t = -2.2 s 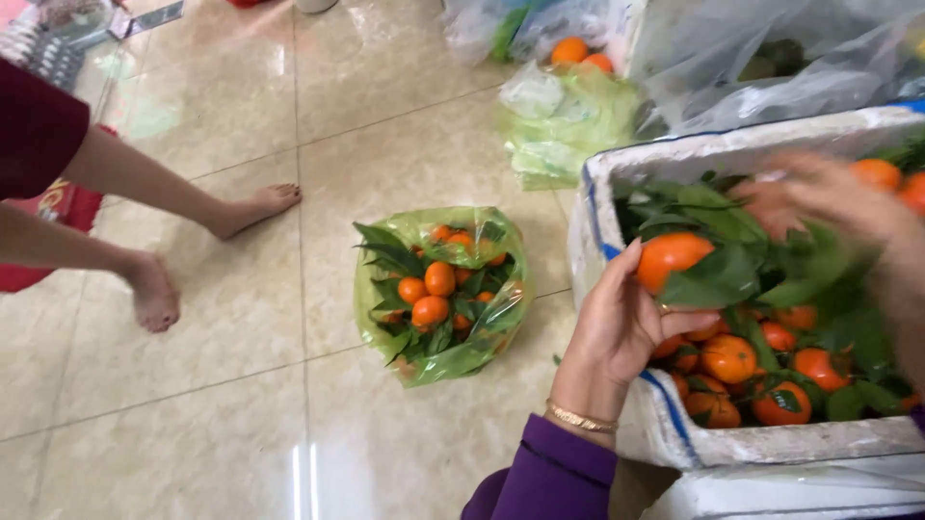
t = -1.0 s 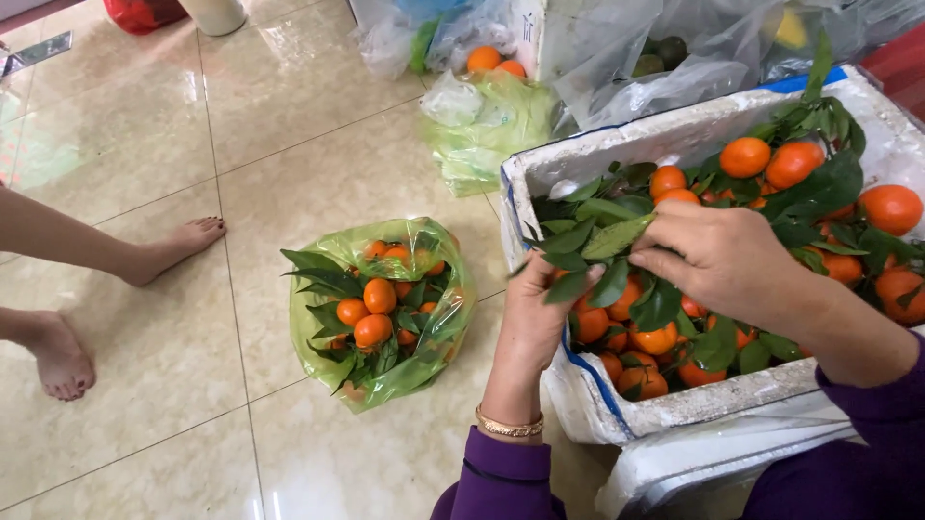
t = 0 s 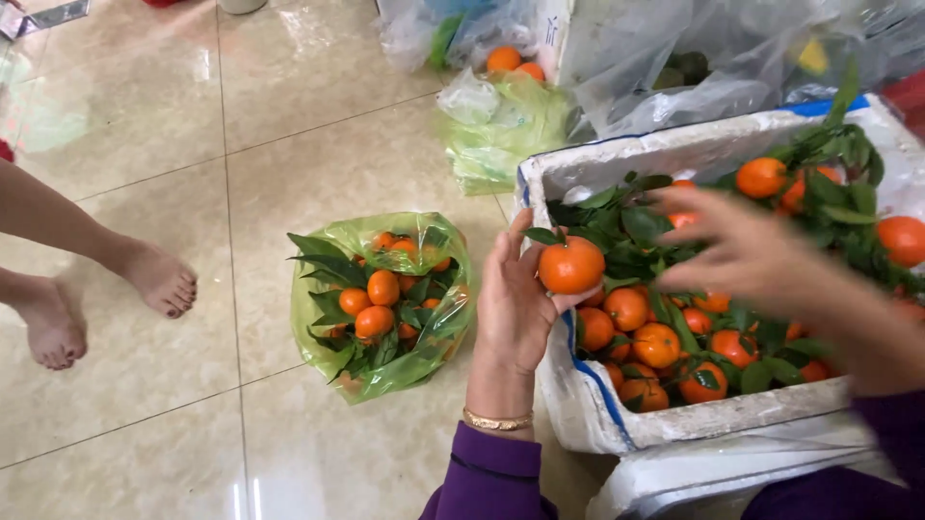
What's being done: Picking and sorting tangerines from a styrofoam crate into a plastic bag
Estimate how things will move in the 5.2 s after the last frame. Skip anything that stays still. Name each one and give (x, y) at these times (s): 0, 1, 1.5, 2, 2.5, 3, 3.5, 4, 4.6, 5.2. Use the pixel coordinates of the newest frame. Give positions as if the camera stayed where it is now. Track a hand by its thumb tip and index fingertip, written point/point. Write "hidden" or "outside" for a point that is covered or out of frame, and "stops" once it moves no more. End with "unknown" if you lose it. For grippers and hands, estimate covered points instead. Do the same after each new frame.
large tangerine: (571, 266) (626, 234) (796, 374) stops
tangerine with leaves: (702, 381) (702, 381) (702, 381) (702, 381) (702, 381) (704, 384) (693, 300) (643, 284) (644, 238) (420, 283)
left hand: (505, 238)/(534, 210) (473, 259)/(496, 239) (466, 253)/(477, 232) (481, 227)/(484, 209) (488, 224)/(493, 207) (496, 221)/(500, 206) (650, 306)/(646, 282) (601, 267)/(671, 277) (428, 259)/(472, 248) (190, 346)/(192, 318)
right hand: (680, 277)/(672, 198) (649, 286)/(619, 192) (753, 352)/(756, 339) (668, 386)/(636, 367) (697, 333)/(694, 337) (700, 373)/(699, 369) (728, 277)/(734, 276) (733, 259)/(704, 195) (684, 237)/(620, 205) (410, 285)/(410, 271)

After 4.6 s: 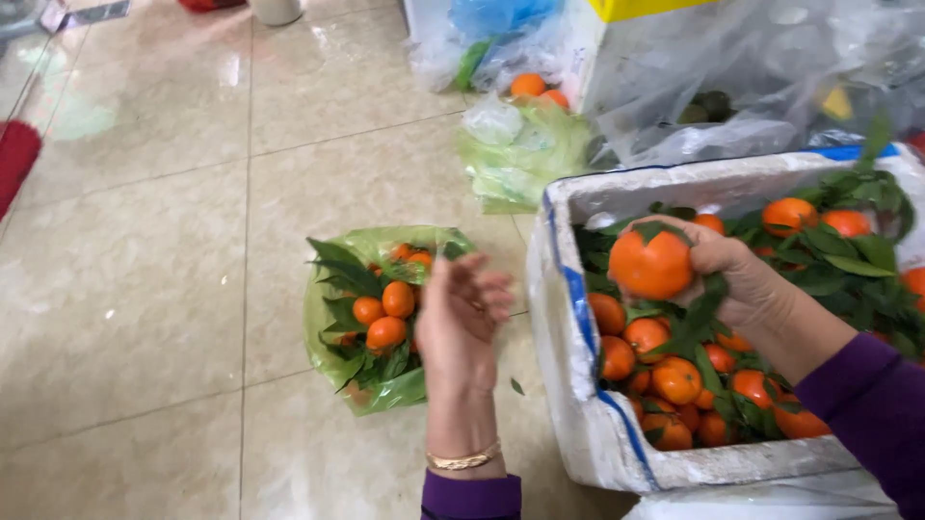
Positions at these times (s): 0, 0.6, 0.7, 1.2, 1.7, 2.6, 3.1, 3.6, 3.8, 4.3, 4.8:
tangerine with leaves: (650, 261) (422, 292) (440, 291) hidden hidden hidden hidden hidden hidden hidden hidden
round tangerine: hidden hidden hidden hidden hidden hidden (703, 385) (710, 413) stops
round tangerine: (646, 338) (646, 338) (646, 338) (646, 338) (646, 338) (646, 338) (646, 338) (627, 324) (753, 263) hidden hidden
left hand: (437, 266)/(481, 259) (195, 335)/(200, 306) (194, 335)/(197, 307) (219, 324)/(221, 295) (325, 298)/(330, 276) (431, 253)/(437, 237) (451, 245)/(461, 227) (459, 243)/(464, 225) (450, 246)/(453, 227) (448, 251)/(452, 232) (435, 254)/(443, 234)
right hand: (692, 263)/(628, 228) (412, 292)/(413, 279) (427, 285)/(437, 275) (463, 220)/(460, 211) (744, 364)/(745, 364) (737, 351)/(735, 319) (727, 397)/(704, 354) (655, 335)/(626, 302) (770, 292)/(751, 234) (666, 330)/(637, 302) (690, 326)/(696, 309)

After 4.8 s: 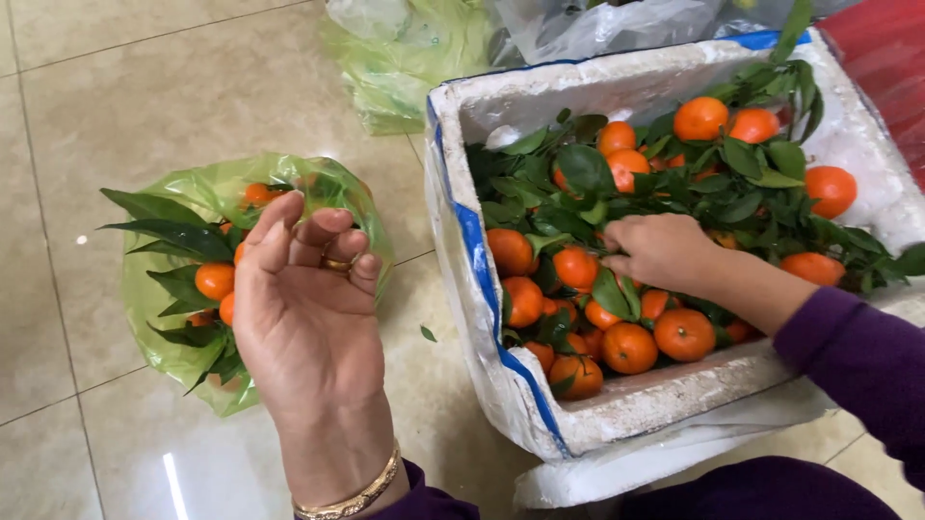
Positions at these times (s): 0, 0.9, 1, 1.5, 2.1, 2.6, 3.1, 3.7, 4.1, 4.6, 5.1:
tangerine with a long leaf: hidden (688, 201) (753, 171) (709, 204) (612, 258) (592, 269) (595, 272) (599, 288) (726, 396) (773, 286) (489, 255)
leafy branch: hidden (603, 186) (637, 155) (584, 139) (488, 201) (497, 196) (523, 240) (540, 169) (684, 156) (691, 187) hidden
left hand: (275, 236)/(288, 201) (335, 258)/(352, 225) (372, 257)/(389, 225) (663, 301)/(651, 245) (595, 282)/(590, 230) (546, 209)/(553, 217) (595, 236)/(593, 221) (576, 191)/(586, 206) (683, 194)/(685, 208) (752, 257)/(732, 211) (462, 228)/(539, 225)
right hand: (616, 268)/(621, 249) (733, 157)/(719, 162) (815, 118)/(794, 124) (806, 169)/(784, 160) (729, 244)/(722, 219) (642, 247)/(628, 240) (628, 229)/(619, 229) (649, 285)/(646, 272) (782, 373)/(787, 372) (840, 278)/(848, 259) (728, 230)/(714, 191)

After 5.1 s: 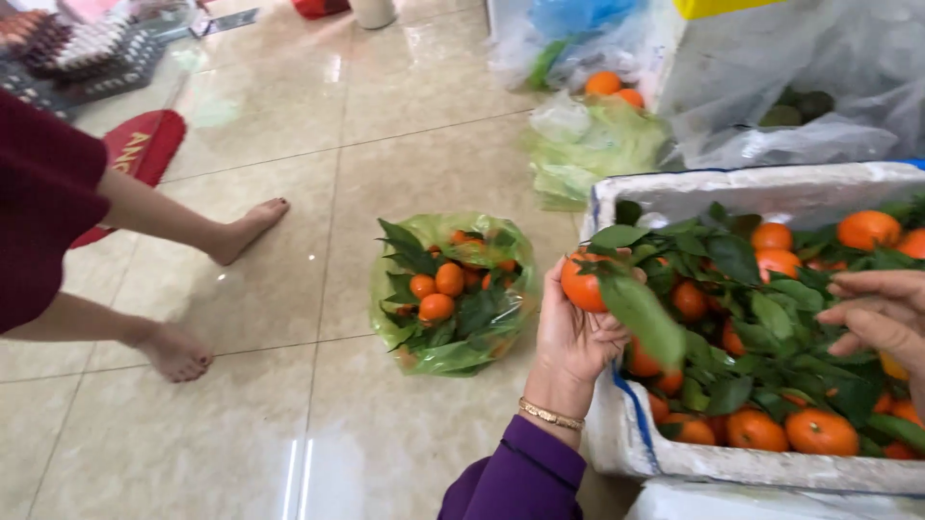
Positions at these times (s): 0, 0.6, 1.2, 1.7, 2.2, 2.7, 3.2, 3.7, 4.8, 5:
tangerine with a long leaf: (585, 282) (537, 273) (440, 263) (472, 275) stops
bunch of loose leaves: (773, 311) (773, 311) (773, 311) (746, 338) (838, 247) outside outside stops
large tangerine with leaves: hidden hidden hidden hidden hidden (770, 315) (756, 311) (744, 307) (713, 276) (691, 280)
left hand: (568, 259)/(624, 262) (504, 257)/(549, 248) (422, 263)/(435, 259) (449, 277)/(464, 284) (448, 255)/(459, 279) (450, 256)/(456, 273) (442, 245)/(437, 269) (450, 243)/(449, 267) (564, 258)/(579, 254) (657, 287)/(669, 256)
right hand: (861, 315)/(849, 274) (833, 317)/(824, 281) (817, 324)/(805, 290) (727, 311)/(715, 298) (899, 267)/(874, 234) (780, 261)/(785, 250) (731, 337)/(719, 299) (753, 344)/(746, 280) (749, 318)/(736, 250) (714, 328)/(721, 246)

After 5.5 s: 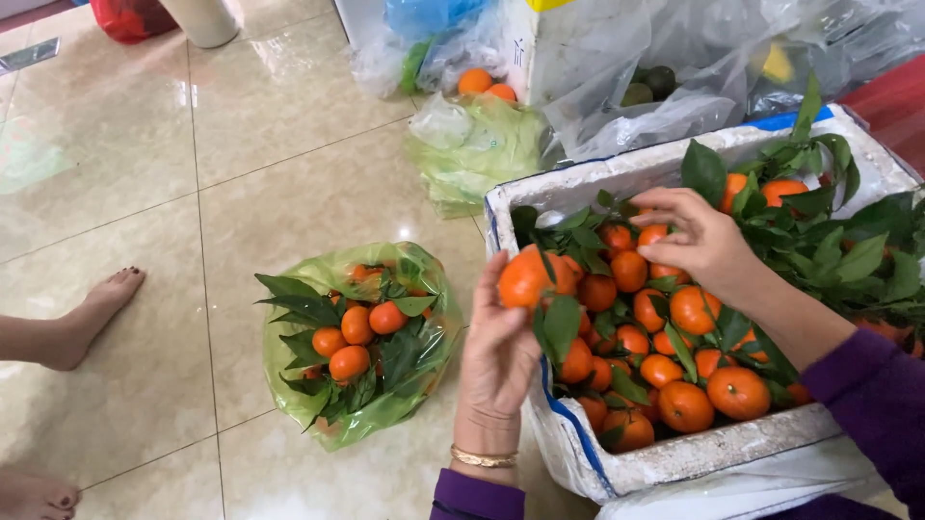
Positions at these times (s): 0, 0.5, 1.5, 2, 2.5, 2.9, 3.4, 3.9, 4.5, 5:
large tangerine with leaves: (532, 280) (511, 300) (584, 289) (373, 291) (358, 298) (397, 317) (564, 367) (558, 375) (563, 369) (555, 373)
tangerine with a leafy stem: hidden hidden hidden hidden hidden (617, 267) (580, 277) (568, 296) (541, 281) (554, 284)
dark leafy sprig: hidden hidden hidden hidden (542, 239) (556, 223) (571, 219) (572, 228) (567, 195) (570, 152)
left hand: (513, 307)/(497, 253) (513, 309)/(503, 268) (554, 293)/(593, 288) (335, 288)/(367, 270) (313, 297)/(338, 285) (377, 291)/(395, 275) (568, 307)/(578, 275) (567, 316)/(578, 292) (576, 308)/(532, 255) (585, 305)/(535, 275)
right hand: (647, 252)/(635, 203) (579, 277)/(556, 253) (637, 362)/(604, 225) (578, 259)/(561, 227) (571, 251)/(570, 231) (605, 230)/(599, 214) (676, 239)/(657, 235) (661, 265)/(646, 253) (636, 235)/(637, 234) (598, 238)/(594, 224)

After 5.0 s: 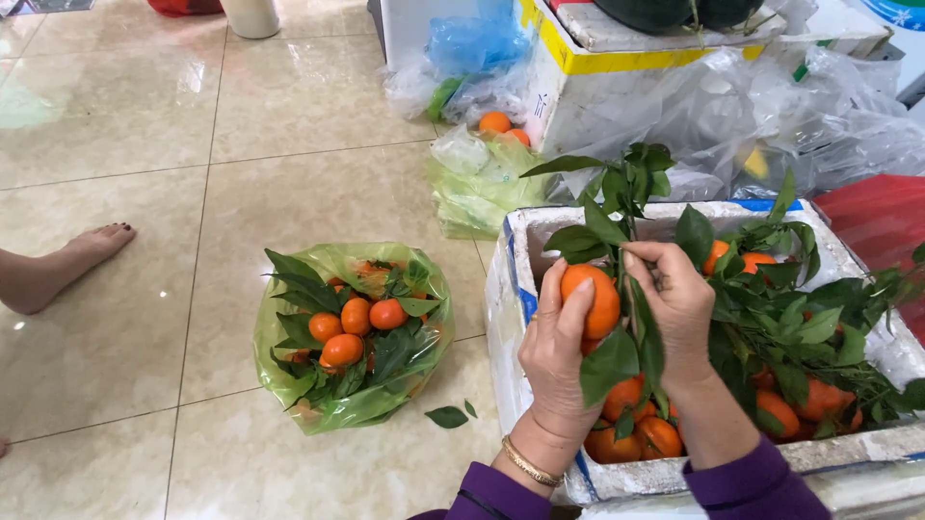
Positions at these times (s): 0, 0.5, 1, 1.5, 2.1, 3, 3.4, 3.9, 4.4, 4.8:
large tangerine with leaves: (590, 370) (579, 376) (560, 357) (560, 362) (506, 339) (408, 311) (403, 317) (414, 306) (409, 311) (407, 306)
tangerine with a leafy stem: (588, 299) (607, 318) (584, 313) (633, 261) (508, 278) (394, 267) (388, 273) (405, 267) (398, 271) (395, 268)
dark leafy sprig: (622, 188) (628, 253) (707, 264) (736, 283) hidden hidden hidden hidden hidden hidden
plump tangerine: hidden hidden hidden hidden hidden (603, 267) (621, 323) (608, 347) stops
tangerine on a leafy twig: hidden hidden hidden hidden hidden hidden hidden (535, 306) (589, 285) (664, 257)
left hand: (614, 321)/(585, 282) (594, 316)/(600, 295) (551, 294)/(590, 300) (555, 308)/(571, 278) (473, 274)/(512, 277) (364, 272)/(394, 255) (360, 277)/(395, 255) (381, 269)/(414, 255) (370, 273)/(403, 260) (371, 272)/(402, 255)
right hand: (629, 267)/(627, 254) (677, 317)/(667, 313) (739, 284)/(742, 236) (673, 231)/(616, 251) (610, 235)/(604, 178) (628, 296)/(608, 239) (636, 342)/(609, 304) (547, 321)/(527, 299) (605, 298)/(579, 269) (654, 262)/(662, 240)

